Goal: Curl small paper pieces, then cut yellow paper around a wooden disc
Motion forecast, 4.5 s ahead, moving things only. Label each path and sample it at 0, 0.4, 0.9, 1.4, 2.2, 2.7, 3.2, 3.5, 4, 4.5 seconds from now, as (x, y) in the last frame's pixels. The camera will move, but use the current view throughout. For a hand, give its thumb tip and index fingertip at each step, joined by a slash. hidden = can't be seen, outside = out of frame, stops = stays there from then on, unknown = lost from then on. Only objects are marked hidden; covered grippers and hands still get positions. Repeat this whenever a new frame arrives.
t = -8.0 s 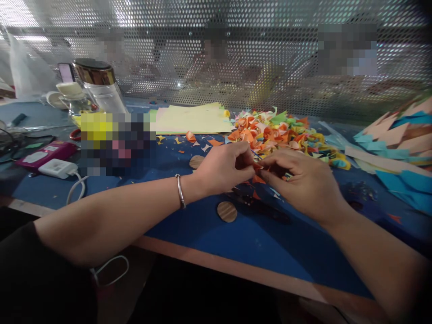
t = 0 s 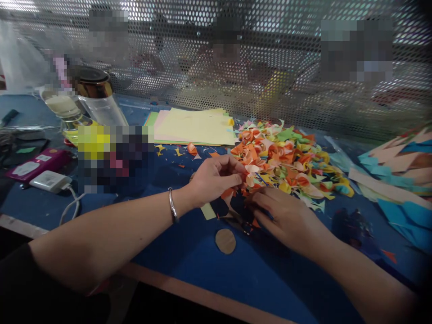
small orange curled paper flower: (250, 175) (251, 180) (255, 189) (256, 190) (256, 195) (255, 195) (252, 188) (255, 189) stops
left hand: (251, 183)/(242, 174) (250, 183)/(242, 176) (251, 192)/(245, 186) (250, 194)/(248, 188) (242, 195)/(250, 200) (243, 197)/(249, 199) (256, 189)/(246, 183) (258, 189)/(249, 186) (256, 189)/(249, 186) (249, 192)/(247, 187)
right hand: (257, 205)/(251, 210) (259, 204)/(254, 207) (262, 201)/(263, 205) (260, 204)/(262, 204) (253, 208)/(256, 211) (252, 207)/(255, 210) (258, 198)/(258, 189) (260, 198)/(258, 189) (267, 196)/(263, 193) (268, 198)/(263, 196)

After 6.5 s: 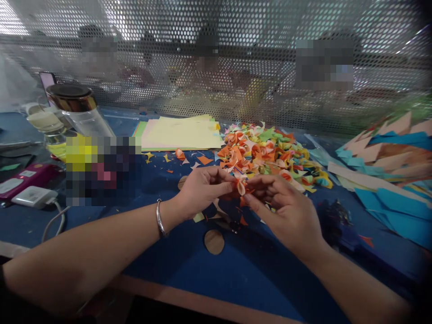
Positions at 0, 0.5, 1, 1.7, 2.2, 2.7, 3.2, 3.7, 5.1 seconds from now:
small orange curled paper flower: (240, 187) (241, 191) (240, 192) (240, 194) (240, 195) (240, 190) (237, 185) (229, 172) hidden
left hand: (245, 190)/(234, 184) (239, 191)/(233, 188) (235, 195)/(233, 192) (236, 198)/(233, 194) (239, 198)/(234, 196) (235, 192)/(233, 189) (234, 184)/(230, 184) (231, 177)/(227, 176) (238, 164)/(238, 163)
right hand: (245, 194)/(247, 185) (249, 192)/(248, 188) (249, 193)/(246, 191) (248, 195)/(246, 194) (248, 196)/(245, 195) (248, 194)/(248, 185) (249, 191)/(249, 183) (245, 206)/(237, 207) (269, 185)/(266, 185)

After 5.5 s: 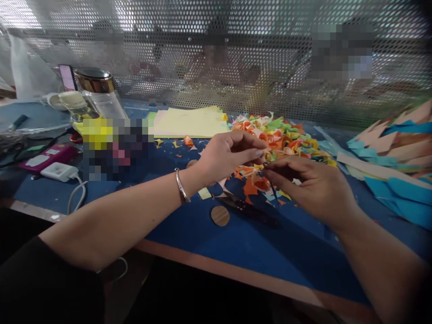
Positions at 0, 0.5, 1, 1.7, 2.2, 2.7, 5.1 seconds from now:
thin blue stick: (271, 184) (286, 163) (294, 178) (307, 202) (299, 225) (299, 225) hidden
orange paper offcut: hidden hidden (224, 173) (224, 173) (224, 173) (222, 172) (209, 149)
left hand: (264, 152)/(263, 149) (309, 177)/(298, 154) (274, 157)/(292, 153) (260, 162)/(274, 161) (233, 160)/(239, 159) (221, 170)/(219, 163) (209, 145)/(213, 137)
right hand: (265, 172)/(262, 174) (281, 156)/(286, 163) unknown

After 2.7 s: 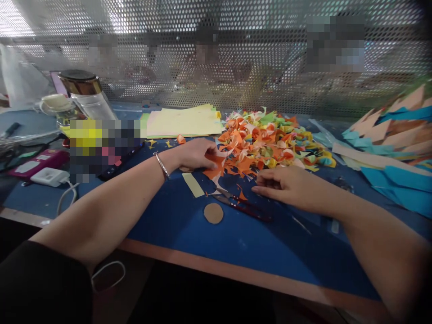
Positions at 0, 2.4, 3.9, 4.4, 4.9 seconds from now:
pale pink paper offcut: hidden (219, 164) (246, 108) (236, 133) (236, 133)
orange paper offcut: (215, 169) (202, 147) stops
left hand: (215, 167)/(213, 161) (203, 143)/(206, 135) (241, 108)/(239, 113) (215, 121)/(222, 119) (174, 136)/(176, 125)
right hand: (250, 189)/(267, 195) (220, 223)/(213, 218) (219, 221)/(216, 221) (217, 221)/(214, 219) (217, 221)/(218, 221)

